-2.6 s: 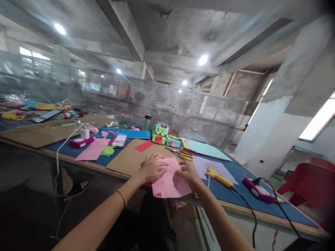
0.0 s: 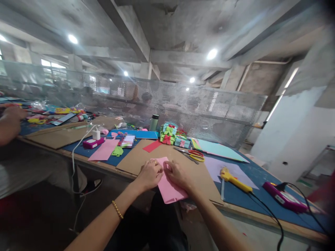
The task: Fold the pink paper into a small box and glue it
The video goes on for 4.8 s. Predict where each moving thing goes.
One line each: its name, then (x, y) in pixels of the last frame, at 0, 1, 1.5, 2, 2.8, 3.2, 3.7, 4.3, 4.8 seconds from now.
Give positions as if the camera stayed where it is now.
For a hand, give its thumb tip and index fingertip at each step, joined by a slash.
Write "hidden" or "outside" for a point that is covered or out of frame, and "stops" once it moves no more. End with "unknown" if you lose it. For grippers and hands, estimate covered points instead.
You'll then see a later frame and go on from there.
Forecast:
left hand: (162, 173)/(162, 172) (163, 171)/(160, 166) (167, 165)/(164, 166) (167, 166)/(164, 169) (159, 163)/(159, 166) (161, 164)/(161, 163) (162, 164)/(162, 162) (162, 163)/(162, 161) (164, 165)/(163, 162)
right hand: (167, 167)/(165, 168) (166, 168)/(167, 170) (168, 168)/(166, 169) (169, 168)/(167, 170) (166, 166)/(163, 164) (165, 168)/(161, 162) (165, 167)/(161, 162) (166, 167)/(161, 164) (173, 172)/(169, 166)

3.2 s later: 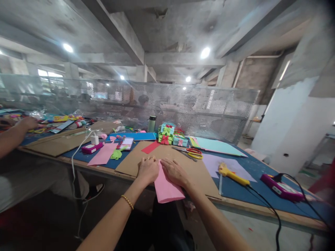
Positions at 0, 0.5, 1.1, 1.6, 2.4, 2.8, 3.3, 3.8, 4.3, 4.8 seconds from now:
left hand: (159, 164)/(159, 163) (160, 164)/(160, 162) (160, 163)/(160, 162) (163, 165)/(161, 162) (163, 165)/(162, 162) (149, 159)/(152, 155) (157, 169)/(161, 167) (162, 163)/(167, 164) (164, 162)/(168, 165) (169, 162)/(170, 165)
right hand: (164, 167)/(160, 162) (164, 167)/(160, 162) (165, 167)/(159, 164) (171, 171)/(167, 165) (166, 165)/(162, 163) (182, 170)/(176, 169) (177, 183)/(171, 177) (179, 183)/(172, 177) stops

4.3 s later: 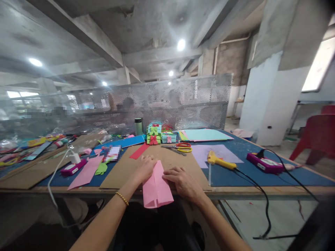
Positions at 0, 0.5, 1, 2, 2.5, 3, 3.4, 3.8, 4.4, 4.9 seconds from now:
pink paper being folded into a box: (157, 186) (157, 186) (157, 184) (156, 182) (156, 182) (154, 180) stops
left hand: (152, 164)/(158, 166) (157, 163)/(159, 166) (143, 168)/(151, 165) (146, 174)/(153, 175) (140, 169)/(144, 172) (138, 166)/(145, 162) (137, 171)/(143, 175) (136, 172)/(142, 177) (135, 172)/(141, 177) (135, 172)/(143, 175)
right hand: (169, 181)/(161, 179) (169, 181)/(161, 179) (169, 180)/(161, 176) (162, 169)/(159, 174) (159, 171)/(154, 172) (155, 172)/(157, 178) (154, 174)/(157, 181) (154, 175)/(156, 182) (154, 177)/(157, 185) (153, 174)/(156, 181)

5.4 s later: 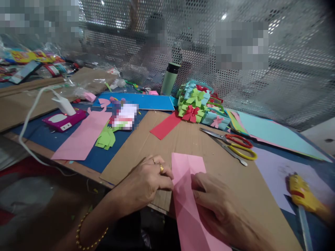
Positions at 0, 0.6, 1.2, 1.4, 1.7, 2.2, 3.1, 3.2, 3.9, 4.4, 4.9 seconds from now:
pink paper being folded into a box: (192, 206) (191, 206) (190, 204) (191, 205) (195, 212) (196, 223) (196, 221) (196, 221) (196, 222) (196, 222) (200, 221)
left hand: (165, 178)/(176, 194) (164, 178)/(179, 191) (165, 178)/(175, 194) (163, 179)/(174, 194) (165, 176)/(191, 174) (184, 178)/(202, 183) (174, 180)/(173, 181) (172, 180)/(171, 181) (170, 183)/(170, 186) (172, 185)/(170, 184) (174, 167)/(199, 165)
right hand: (193, 196)/(198, 211) (193, 198)/(197, 212) (192, 198)/(184, 200) (191, 199)/(191, 209) (192, 200)/(192, 211) (194, 200)/(190, 210) (198, 200)/(198, 214) (197, 199)/(198, 214) (196, 199)/(199, 215) (192, 201)/(186, 204) (193, 203)/(180, 200)

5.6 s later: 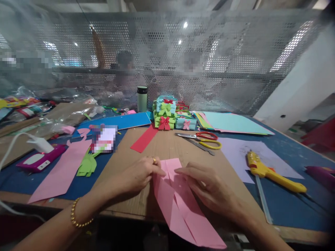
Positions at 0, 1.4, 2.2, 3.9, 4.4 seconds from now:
pink paper being folded into a box: (179, 202) (179, 200) (175, 193) (179, 193) (179, 193)
left hand: (153, 171)/(167, 181) (163, 174)/(174, 180) (168, 173)/(168, 184) (170, 179)/(173, 178) (168, 178)/(171, 177)
right hand: (186, 179)/(175, 176) (189, 173)/(181, 177) (210, 194)/(195, 184) unknown

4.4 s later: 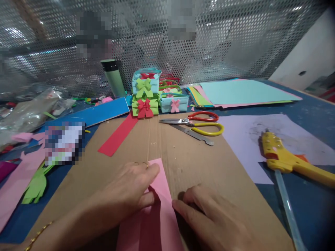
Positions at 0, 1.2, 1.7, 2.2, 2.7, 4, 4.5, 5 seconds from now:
pink paper being folded into a box: (156, 213) (154, 226) (161, 206) outside (148, 206) (138, 213) (158, 192) (161, 187)
left hand: (144, 190)/(147, 188) (158, 186)/(155, 181) (162, 184)/(158, 174) unknown
right hand: (187, 213)/(177, 213) (190, 215)/(174, 211) (193, 201)/(171, 176) (91, 166)/(137, 209) (123, 169)/(155, 179) (116, 180)/(141, 195) (144, 181)/(143, 179) (149, 178)/(145, 162)

